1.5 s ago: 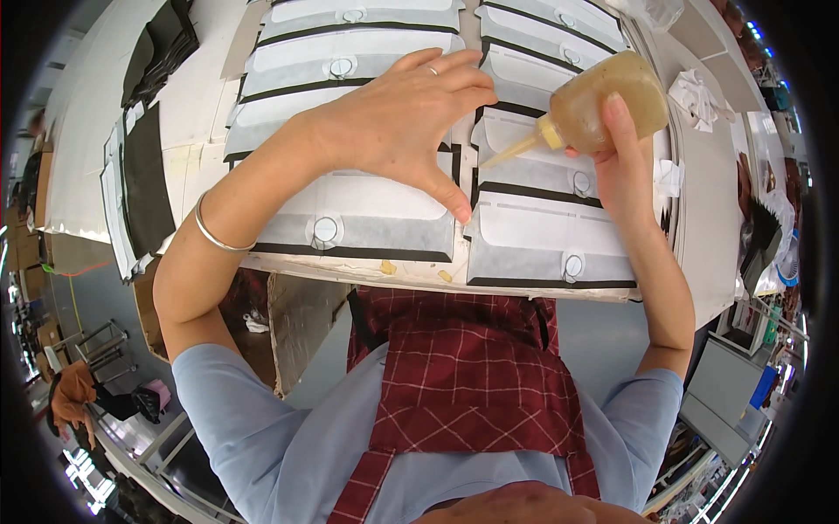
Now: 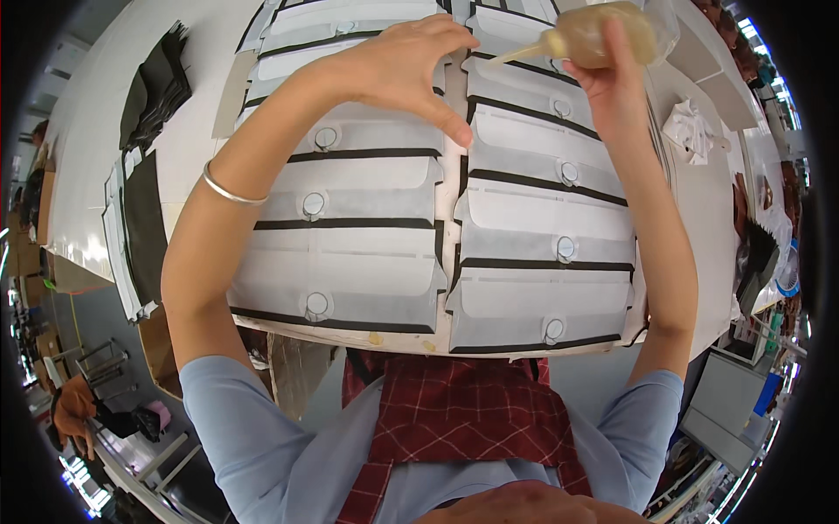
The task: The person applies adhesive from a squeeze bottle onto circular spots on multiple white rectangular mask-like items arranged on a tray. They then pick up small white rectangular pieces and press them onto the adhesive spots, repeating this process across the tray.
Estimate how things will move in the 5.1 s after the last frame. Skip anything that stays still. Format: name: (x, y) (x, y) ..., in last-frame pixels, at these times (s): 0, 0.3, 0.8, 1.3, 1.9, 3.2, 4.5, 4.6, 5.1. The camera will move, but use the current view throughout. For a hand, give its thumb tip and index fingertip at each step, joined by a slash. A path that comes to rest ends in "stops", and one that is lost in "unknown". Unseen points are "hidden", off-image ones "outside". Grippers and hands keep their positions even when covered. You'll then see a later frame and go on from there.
translucent amber glue squeeze bottle: (600, 35) (569, 26) (602, 18) outside (568, 8) (688, 254) (691, 208) (690, 213) (694, 161)
left hand: (450, 143)/(469, 51) (456, 135)/(472, 50) (458, 115)/(466, 27) (462, 88)/(465, 14) (459, 93)/(468, 21) (543, 368)/(593, 304) (571, 310)/(607, 243) (569, 308)/(607, 243) (596, 248)/(611, 185)
right hand: (612, 25)/(589, 16) (569, 13)/(558, 9) (623, 7)/outside outside outside (699, 262)/(686, 228) (702, 209)/(685, 183) (702, 213)/(685, 187) (706, 162)/(693, 140)

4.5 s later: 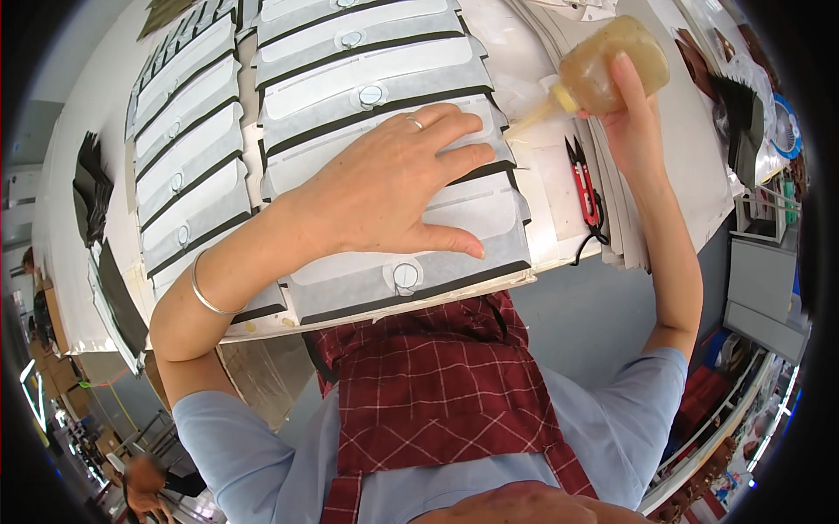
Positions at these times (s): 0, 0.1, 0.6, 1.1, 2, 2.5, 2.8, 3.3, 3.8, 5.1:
translucent amber glue squeeze bottle: (610, 68) (611, 75) (594, 14) (589, 19) outside outside outside outside outside outside
left hand: (469, 253)/(490, 155) (467, 252)/(489, 154) (474, 166)/(469, 85) (467, 174)/(466, 91) (446, 64)/(434, 19) (446, 87)/(438, 29) (444, 87)/(436, 28) (436, 28)/outside outside (381, 3)/outside
right hand: (620, 60)/(591, 42) (622, 65)/(592, 48) (604, 4)/outside (598, 8)/outside outside outside outside outside unknown

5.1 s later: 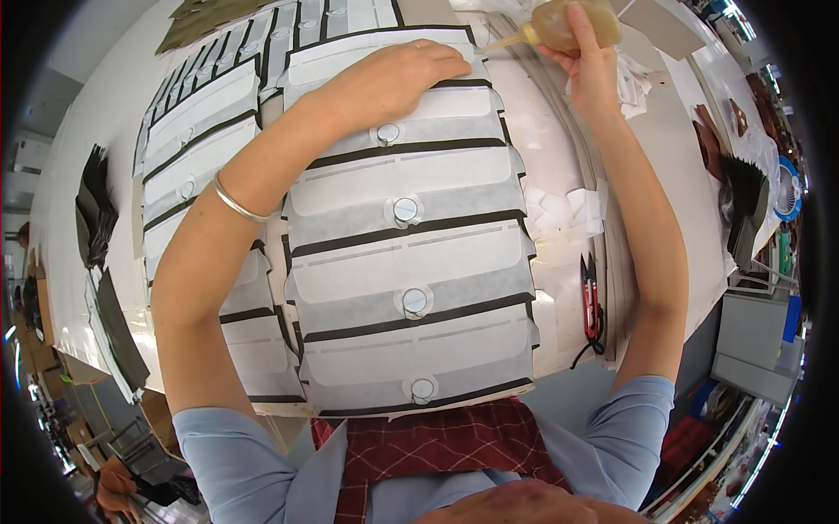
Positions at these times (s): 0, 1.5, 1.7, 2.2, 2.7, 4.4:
translucent amber glue squeeze bottle: (573, 25) outside (310, 119) (153, 287) (160, 296) outside
left hand: (418, 73)/(461, 67) (143, 231)/(159, 212) (151, 276)/(171, 263) (168, 293)/(190, 279) (170, 283)/(193, 268) (173, 414)/(162, 399)
right hand: (574, 8)/(569, 5) outside (297, 120)/(298, 81) (151, 310)/(149, 270) (158, 322)/(157, 282) unknown

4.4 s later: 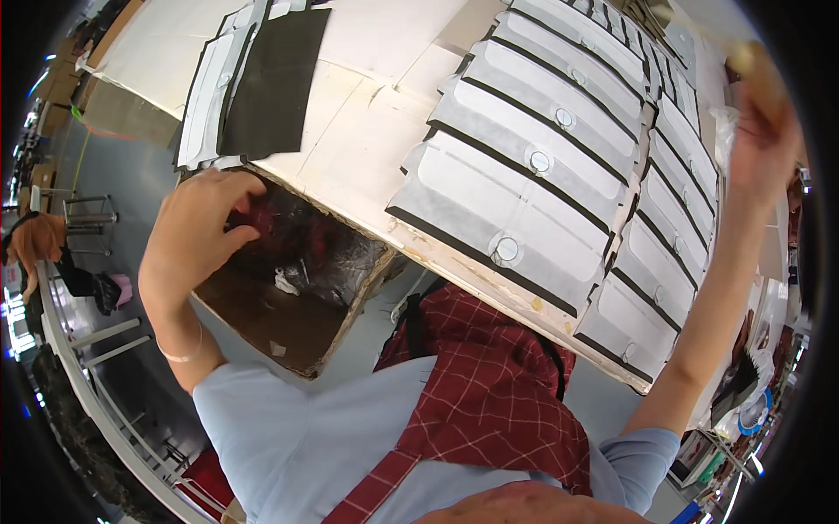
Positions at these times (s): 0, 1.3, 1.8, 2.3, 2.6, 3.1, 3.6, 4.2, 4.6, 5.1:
translucent amber glue squeeze bottle: (763, 86) (580, 77) (603, 43) (583, 54) (567, 87) hidden (602, 26) (584, 20) hidden outside
left hand: (248, 226)/(252, 197) (483, 265)/(489, 153) (512, 214)/(514, 118) (516, 220)/(513, 124) (515, 221)/(510, 124) (516, 213)/(515, 117) (546, 143)/(531, 70) (547, 152)/(530, 71) (545, 145)/(531, 68) (573, 94)/(553, 33)

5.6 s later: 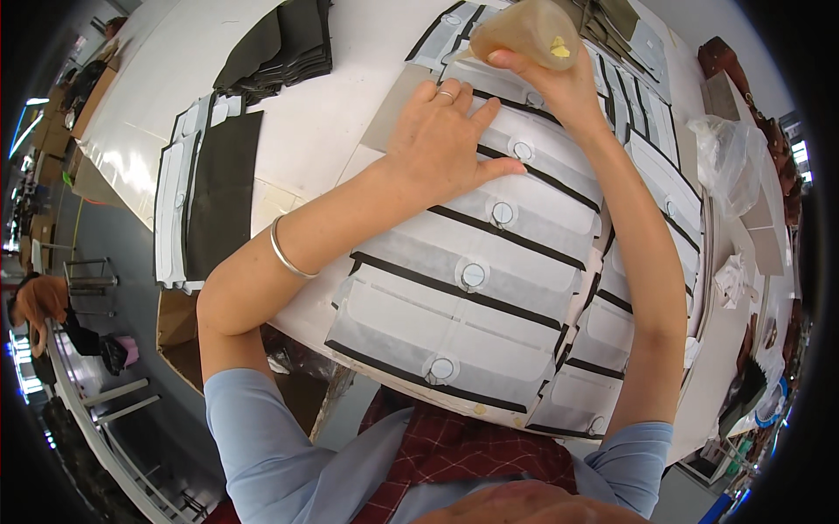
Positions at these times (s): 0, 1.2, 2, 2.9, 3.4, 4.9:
translucent amber glue squeeze bottle: (524, 35) (522, 135) (482, 139) (719, 262) (725, 331) (716, 327)
bunch of small white strips: hidden hidden hidden hidden (667, 316) (685, 293)
left hand: (516, 168)/(490, 102) (371, 276)/(360, 229) (443, 251)/(421, 188) (400, 233)/(391, 176) (403, 255)/(401, 200) (628, 349)/(656, 322)
right hand: (494, 57)/(510, 27) (495, 163)/(509, 92) (446, 182)/(468, 97) (744, 209)/(761, 215) (728, 329)/(733, 315) (702, 302)/(701, 299)

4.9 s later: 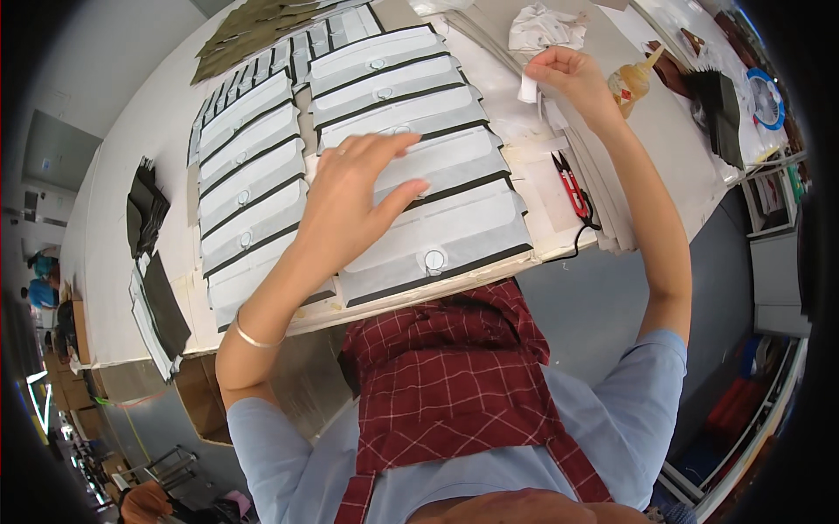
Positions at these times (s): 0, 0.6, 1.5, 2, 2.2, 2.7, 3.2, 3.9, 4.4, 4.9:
bunch of small white strips: (527, 88) (432, 183) (355, 341) (388, 322) (401, 321) (404, 319) (343, 269) (308, 271) (342, 287) (367, 323)
small white rectangular strip: hidden hidden (362, 278) (361, 256) (364, 258) (363, 256) (346, 264) stops
small white rectangular strip: hidden hidden hidden hidden hidden hidden hidden (322, 263) (317, 261) (338, 254)
left hand: (418, 188)/(414, 139) (400, 220)/(394, 222) (327, 337)/(325, 326) (354, 319)/(351, 314) (363, 315)/(359, 313) (365, 314)/(362, 314) (331, 278)/(324, 272) (297, 278)/(302, 271) (321, 288)/(321, 278) (340, 327)/(335, 314)
right hand: (529, 72)/(530, 72) (417, 196)/(418, 184) (356, 267)/(369, 263) (359, 248)/(375, 244) (360, 250)/(374, 244) (383, 246)/(365, 240) (349, 269)/(340, 252) (323, 256)/(334, 251) (317, 256)/(329, 250) (336, 250)/(349, 239)

